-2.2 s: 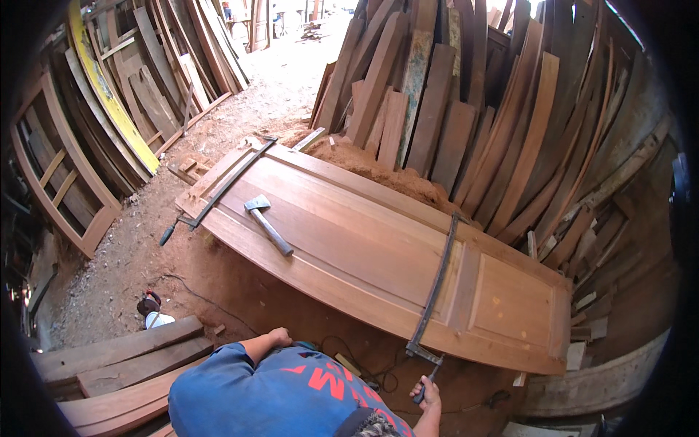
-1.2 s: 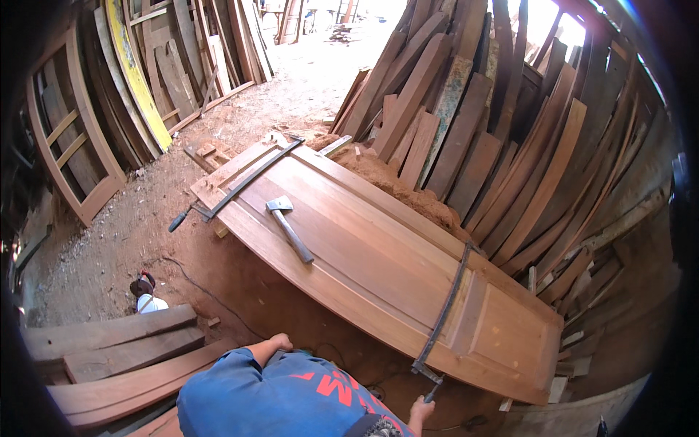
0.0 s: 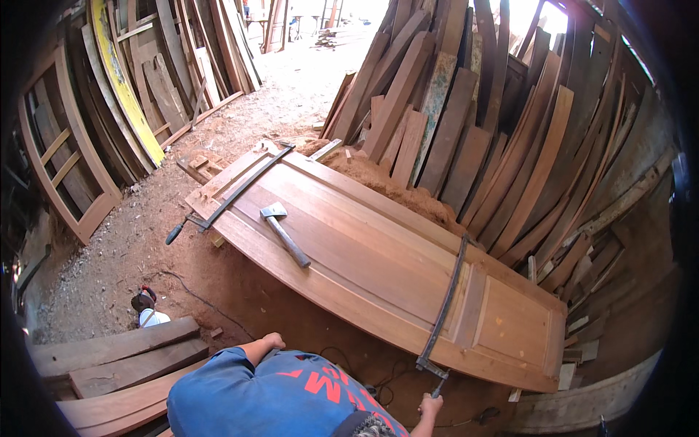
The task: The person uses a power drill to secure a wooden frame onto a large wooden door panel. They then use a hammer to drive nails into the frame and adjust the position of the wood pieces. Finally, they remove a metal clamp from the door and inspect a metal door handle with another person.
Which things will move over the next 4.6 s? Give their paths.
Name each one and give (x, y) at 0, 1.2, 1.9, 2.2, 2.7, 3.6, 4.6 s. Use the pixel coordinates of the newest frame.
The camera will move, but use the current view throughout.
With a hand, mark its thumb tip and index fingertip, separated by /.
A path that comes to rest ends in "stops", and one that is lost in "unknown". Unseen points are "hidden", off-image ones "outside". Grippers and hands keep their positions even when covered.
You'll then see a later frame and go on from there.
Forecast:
long metal bar clamp: (448, 302) (452, 302) (449, 304) (452, 306) (445, 304) (452, 305) (447, 282)
left hand: (283, 346)/(280, 344) (295, 345)/(290, 342) (293, 343)/(288, 341) (326, 356)/(324, 353) (426, 367)/(419, 372) (432, 358)/(428, 363) (437, 305)/(434, 312)
right hand: (426, 396)/(429, 397) (428, 394)/(430, 397) (425, 393)/(425, 397) (432, 396)/(428, 398) (421, 399)/(427, 401) (432, 400)/(440, 401) (485, 323)/(478, 328)

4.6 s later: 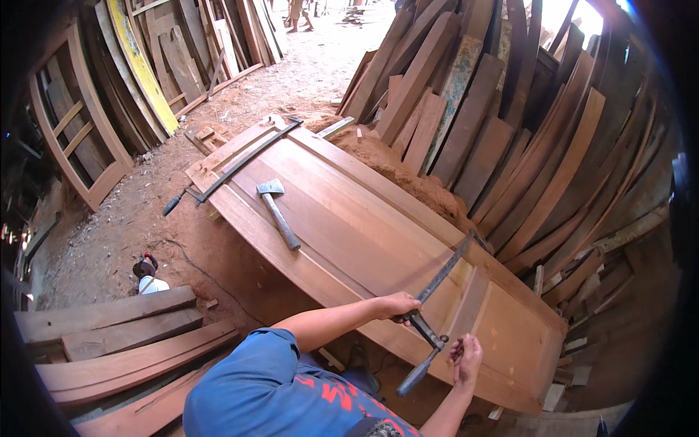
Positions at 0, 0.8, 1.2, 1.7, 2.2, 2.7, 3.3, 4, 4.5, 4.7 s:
long metal bar clamp: (435, 284) (436, 269) (353, 212) (134, 281) (207, 373) (230, 392) (218, 388) hidden hidden hidden
left hand: (422, 307)/(418, 313) (415, 306)/(407, 312) (333, 301)/(337, 283) (174, 382)/(175, 387) (230, 404)/(232, 412) (228, 381)/(228, 384) (196, 397)/(188, 390) (174, 273)/(163, 261) (188, 219)/(182, 215) (189, 218)/(188, 217)
right hand: (469, 335)/(461, 339) (436, 259)/(437, 260) (349, 215)/(345, 209) (144, 326)/(146, 325) (239, 362)/(240, 359) (290, 342)/(295, 340) (262, 324)/(265, 320) (245, 283)/(246, 280) (228, 239)/(232, 240) (226, 232)/(230, 230)

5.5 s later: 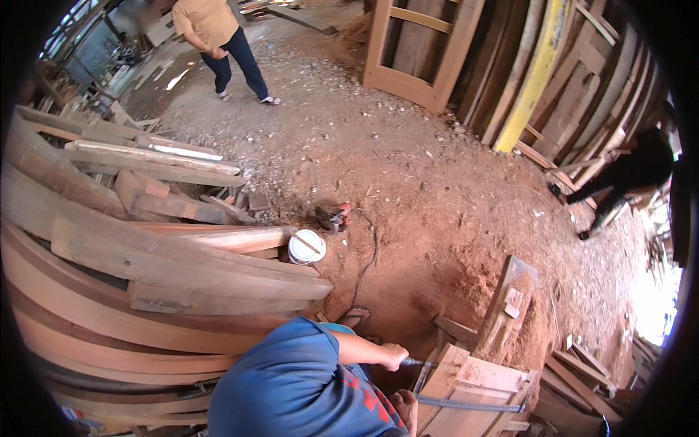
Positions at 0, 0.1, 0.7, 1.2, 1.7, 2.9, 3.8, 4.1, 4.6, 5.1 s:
left hand: (392, 363)/(396, 362) (389, 365)/(391, 366) (386, 368)/(387, 366) (387, 366)/(388, 360) (388, 361)/(388, 353) (388, 364)/(387, 363) (398, 342)/(391, 339) (374, 293)/(373, 287) (358, 270)/(358, 267) (369, 269)/(368, 268)
right hand: (396, 393)/(397, 391) (398, 396)/(399, 394) (389, 406)/(389, 403) (396, 388)/(392, 390) (394, 389)/(391, 390) (397, 387)/(388, 388) (388, 348)/(391, 341) (390, 338)/(388, 346) (400, 377)/(405, 380) (415, 388)/(410, 393)

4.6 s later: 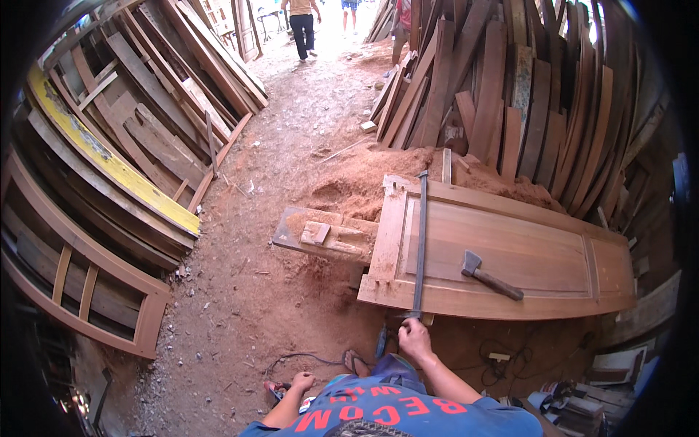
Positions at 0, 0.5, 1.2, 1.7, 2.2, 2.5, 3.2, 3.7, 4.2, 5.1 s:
long metal bar clamp: (421, 251) (423, 248) (421, 243) (414, 247) (403, 240) (379, 234) (383, 228) (484, 312) (457, 425) (453, 426)
left hand: (314, 377)/(313, 375) (312, 367)/(312, 367) (346, 309)/(342, 308) (409, 257)/(404, 261) (406, 242)/(403, 251) (382, 238)/(382, 246) (395, 244)/(395, 244) (486, 340)/(493, 336) (460, 425)/(462, 428) (407, 353)/(403, 350)
right hand: (401, 330)/(406, 321) (414, 307)/(423, 307) (407, 310)/(413, 313) (395, 318)/(397, 321) (380, 309)/(388, 311) (367, 306)/(376, 306) (403, 343)/(397, 349) (450, 434)/(442, 419) outside outside

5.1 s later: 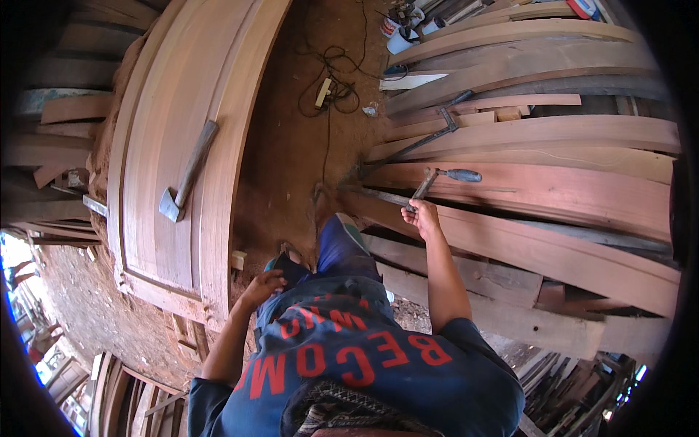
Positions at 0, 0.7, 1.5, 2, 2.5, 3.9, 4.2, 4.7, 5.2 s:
long metal bar clamp: (413, 146) (413, 146) (417, 148) (412, 162) (408, 173) hidden (417, 159) hidden hidden
long metal bar clamp: (393, 200) (413, 156) (417, 154) (409, 176) (408, 187) hidden (415, 178) hidden hidden
hatchet with wooden handle: (189, 173) (189, 173) (189, 173) (189, 173) (189, 173) (192, 173) (186, 146) (184, 118) (184, 118)
left hand: (282, 281)/(281, 273) (286, 234)/(284, 232) (290, 229)/(287, 227) (297, 227)/(293, 224) (297, 225)/(292, 223) (194, 182)/(195, 195) (177, 159)/(179, 168) (248, 83)/(223, 75) (280, 49)/(261, 25)
right hand: (412, 199)/(409, 202) (433, 156)/(435, 160) (444, 140)/(451, 138) (442, 192)/(445, 197) (443, 197)/(447, 185) (396, 168)/(394, 164) (383, 174)/(381, 174) (402, 92)/(399, 94) (395, 107)/(393, 108)

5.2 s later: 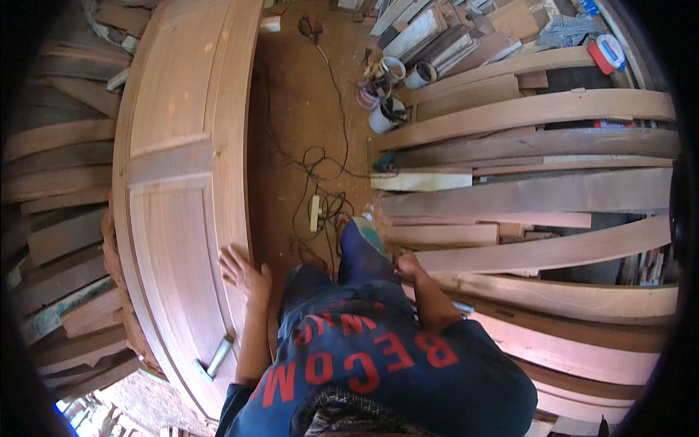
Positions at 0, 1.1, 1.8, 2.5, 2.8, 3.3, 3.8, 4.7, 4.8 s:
wide wood chisel: hidden (366, 55) (366, 55) (371, 61) (334, 57) (309, 65) (315, 215) (350, 345) (347, 349)
left hand: (261, 267)/(228, 248) (259, 263)/(225, 262) (231, 105)/(201, 84) (243, 76)/(214, 57) (240, 78)/(209, 62) (249, 86)/(223, 64) (335, 196)/(311, 190) (352, 321)/(353, 328) (350, 325)/(352, 332)
right hand: (392, 255)/(391, 257) (389, 154)/(391, 156) (344, 85)/(344, 88) (362, 76)/(363, 75) (332, 73)/(337, 69) (315, 97)/(314, 105) (325, 181)/(326, 195) (248, 322)/(243, 319) (239, 327)/(232, 324)

